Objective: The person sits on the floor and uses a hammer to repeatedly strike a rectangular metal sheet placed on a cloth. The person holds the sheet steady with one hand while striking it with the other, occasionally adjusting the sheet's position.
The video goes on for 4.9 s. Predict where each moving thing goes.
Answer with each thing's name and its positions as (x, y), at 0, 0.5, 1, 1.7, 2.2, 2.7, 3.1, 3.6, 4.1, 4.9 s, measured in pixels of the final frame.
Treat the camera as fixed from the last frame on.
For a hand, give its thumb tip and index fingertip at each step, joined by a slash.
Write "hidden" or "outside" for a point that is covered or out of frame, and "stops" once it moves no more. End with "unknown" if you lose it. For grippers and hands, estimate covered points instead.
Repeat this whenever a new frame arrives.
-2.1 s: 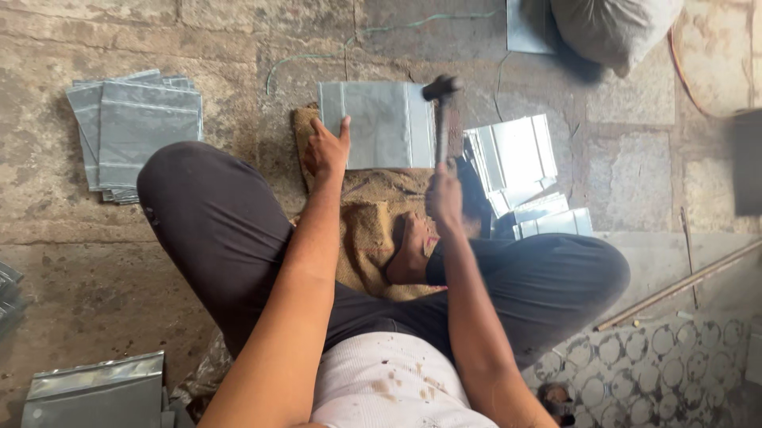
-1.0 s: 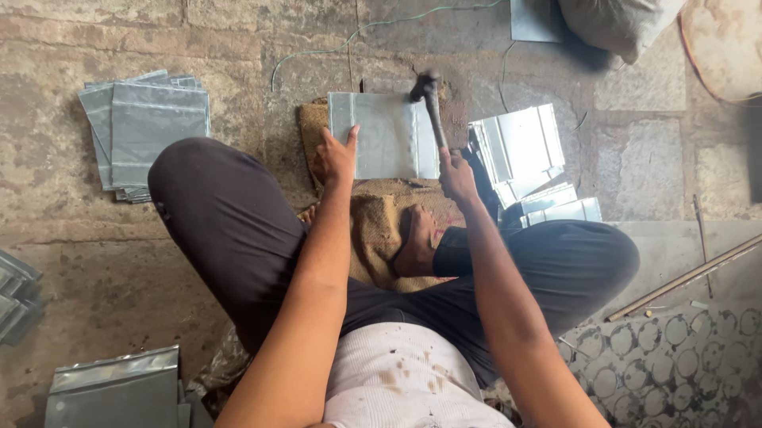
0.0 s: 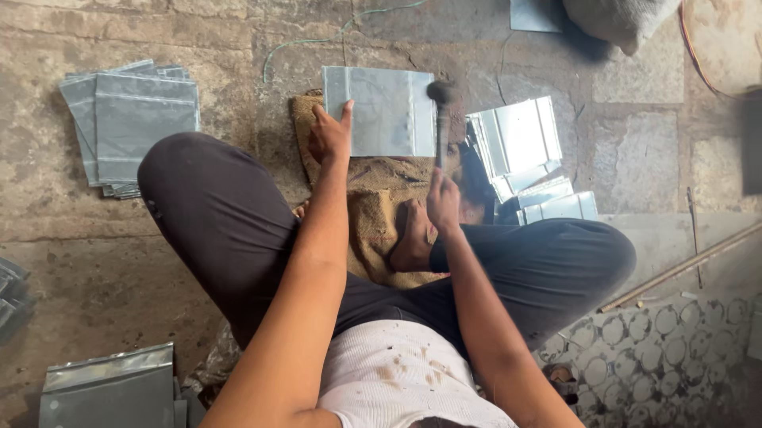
ball-peen hammer: (442, 131) (438, 116) (466, 128) (469, 117) (433, 145) (458, 137) (437, 164) (482, 152) (457, 107) (465, 135)
ridged rectangular metal sheet: (379, 112) (371, 107) (373, 104) (374, 99) (366, 95) (372, 102) (379, 96) (397, 104) (396, 105) (356, 121)
left hand: (349, 101)/(322, 116) (340, 96)/(317, 110) (343, 91)/(320, 106) (345, 89)/(321, 102) (336, 89)/(310, 102) (329, 90)/(315, 102) (330, 98)/(325, 103) (344, 103)/(338, 107) (344, 105)/(339, 108) (295, 118)/(288, 122)
right hand: (434, 161)/(431, 185) (446, 160)/(438, 186) (453, 170)/(442, 185) (458, 166)/(445, 186) (439, 176)/(432, 198) (457, 177)/(445, 198) (438, 195)/(431, 215) (456, 200)/(439, 217) (448, 169)/(431, 187) (443, 167)/(446, 180)

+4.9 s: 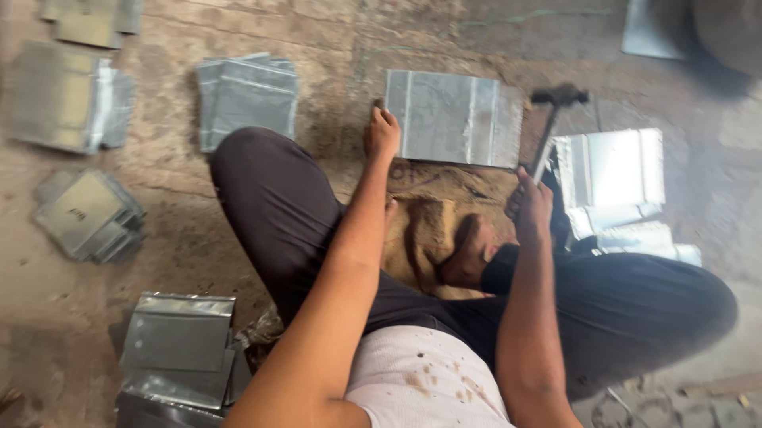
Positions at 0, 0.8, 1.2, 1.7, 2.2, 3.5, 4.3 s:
ball-peen hammer: (547, 137) (514, 168) (501, 157) stops
ridged rectangular metal sheet: (442, 118) (287, 131) (298, 118) stops
ridged rectangular metal sheet: (652, 253) (652, 253) (652, 253) (652, 253) (652, 253) (657, 166) (495, 121)
left hand: (387, 111)/(381, 114) (285, 167)/(276, 187) (344, 148)/(333, 153) (487, 77)/(484, 69) (500, 181)/(492, 163) (493, 183)/(492, 154) (428, 83)/(412, 99)
right hand: (522, 171)/(523, 185) (470, 193)/(467, 196) (494, 189)/(490, 192) (552, 209)/(568, 213) (563, 237)/(600, 246) (647, 183)/(650, 180) (562, 128)/(559, 116)

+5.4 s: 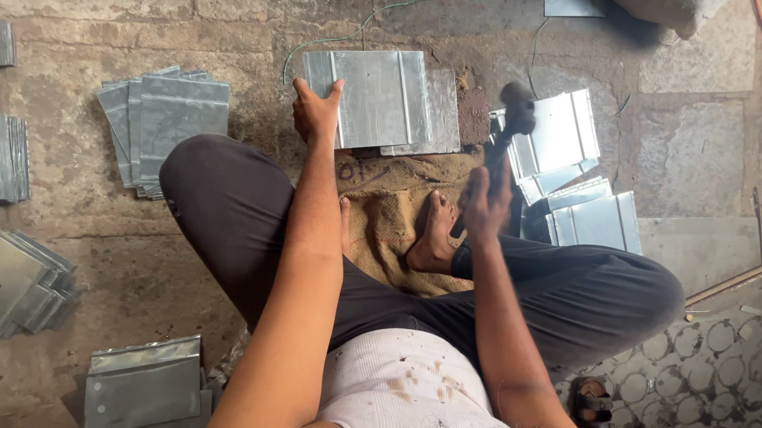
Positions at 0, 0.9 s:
ball-peen hammer: (502, 145) (462, 140)
right hand: (481, 168)/(499, 143) (466, 159)/(462, 156)

